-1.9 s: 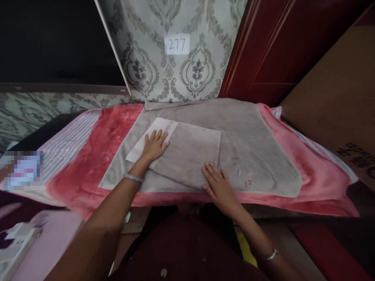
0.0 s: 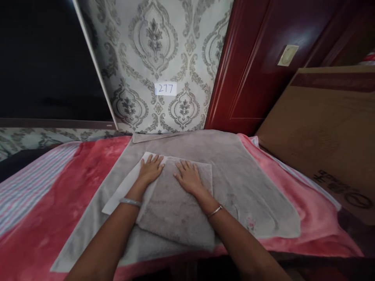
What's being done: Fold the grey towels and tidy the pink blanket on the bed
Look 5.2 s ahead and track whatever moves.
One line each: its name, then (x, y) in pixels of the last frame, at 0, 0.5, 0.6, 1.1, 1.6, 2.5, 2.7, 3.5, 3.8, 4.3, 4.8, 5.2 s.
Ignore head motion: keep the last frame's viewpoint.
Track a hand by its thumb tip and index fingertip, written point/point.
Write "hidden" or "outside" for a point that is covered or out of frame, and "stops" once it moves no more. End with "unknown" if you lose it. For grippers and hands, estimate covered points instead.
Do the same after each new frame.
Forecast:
small folded grey towel with pale stripes: (169, 198) (169, 198) (169, 198) (169, 198) (171, 199) (171, 199) (171, 202) (173, 206) (172, 204) (185, 188) (184, 197) (185, 196)
left hand: (163, 165)/(163, 158) (163, 164)/(163, 157) (163, 164)/(163, 157) (147, 174)/(146, 168) (128, 177)/(129, 176) (133, 172)/(130, 172) (136, 157)/(138, 157) (158, 159)/(153, 159) (157, 154)/(151, 156) (148, 161)/(142, 161) (155, 164)/(151, 158) (174, 170)/(171, 162)
right hand: (174, 175)/(176, 165) (192, 173)/(197, 164) (198, 174)/(202, 165) (209, 175)/(213, 165) (206, 177)/(209, 169) (203, 192)/(204, 182) (206, 218)/(209, 195) (198, 225)/(197, 210) (198, 221)/(197, 204) (225, 179)/(220, 173) (209, 171)/(210, 162) (184, 174)/(187, 164)

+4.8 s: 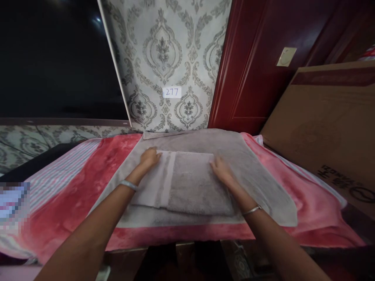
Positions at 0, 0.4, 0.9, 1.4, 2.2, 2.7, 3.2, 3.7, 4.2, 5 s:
small folded grey towel with pale stripes: (184, 181) (184, 181) (184, 181) (184, 181) (184, 181) (184, 182) (184, 181) (179, 183) (165, 195) (174, 179)
left hand: (161, 154)/(158, 150) (177, 161)/(175, 155) (177, 159)/(175, 154) (170, 163)/(169, 156) (136, 177)/(143, 172) (123, 188)/(138, 178) (152, 188)/(146, 178) (138, 177)/(137, 168) (130, 186)/(133, 178) (144, 159)/(150, 153)
right hand: (208, 162)/(209, 155) (186, 165)/(189, 157) (202, 164)/(207, 157) (221, 178)/(222, 171) (219, 178)/(219, 172) (220, 178)/(219, 173) (220, 178)/(219, 173) (213, 181)/(219, 169) (205, 173)/(202, 167) (202, 156)/(201, 154)

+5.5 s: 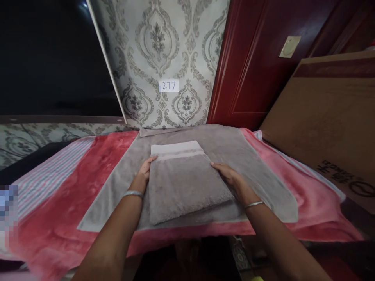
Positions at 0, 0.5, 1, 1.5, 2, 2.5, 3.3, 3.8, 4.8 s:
right hand: (209, 163)/(208, 169) (202, 157)/(200, 155) (204, 156)/(202, 156) (204, 156)/(204, 152) (177, 189)/(175, 176) (197, 185)/(192, 174) (208, 211)/(200, 194) (166, 192)/(163, 178) (231, 185)/(228, 179)

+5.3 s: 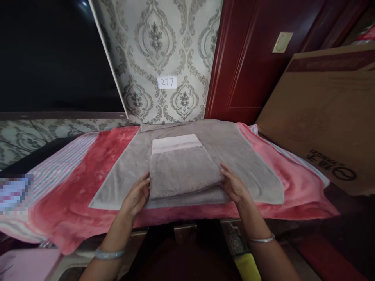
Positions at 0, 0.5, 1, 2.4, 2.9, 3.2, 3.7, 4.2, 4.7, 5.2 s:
small folded grey towel with pale stripes: (182, 166) (181, 167) (182, 168) (178, 166) (334, 212) outside outside outside stops
right hand: (218, 170)/(219, 165) (202, 176)/(202, 172) (198, 177)/(201, 168) (210, 151)/(209, 150) outside unknown

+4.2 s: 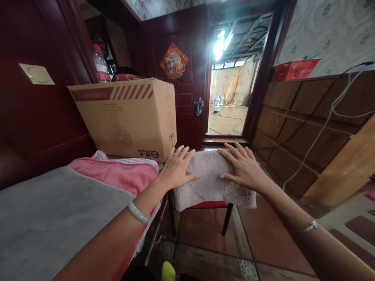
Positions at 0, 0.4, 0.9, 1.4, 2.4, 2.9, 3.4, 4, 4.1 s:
large grey towel: (53, 222) (53, 222) (53, 222) (53, 222) outside outside outside outside outside
left hand: (197, 175)/(194, 151) (195, 175)/(194, 156) (159, 214)/(162, 188) unknown
right hand: (219, 173)/(219, 150) (218, 172)/(218, 152) (222, 174)/(220, 155) (146, 238)/(143, 219) (120, 198)/(125, 200) unknown

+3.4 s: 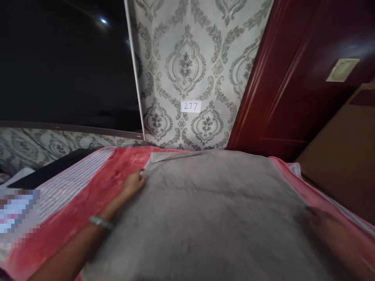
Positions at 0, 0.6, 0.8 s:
large grey towel: (205, 215) (207, 197) (207, 197)
left hand: (144, 175)/(142, 172) (161, 143)/(162, 142) (163, 141)/(162, 140)

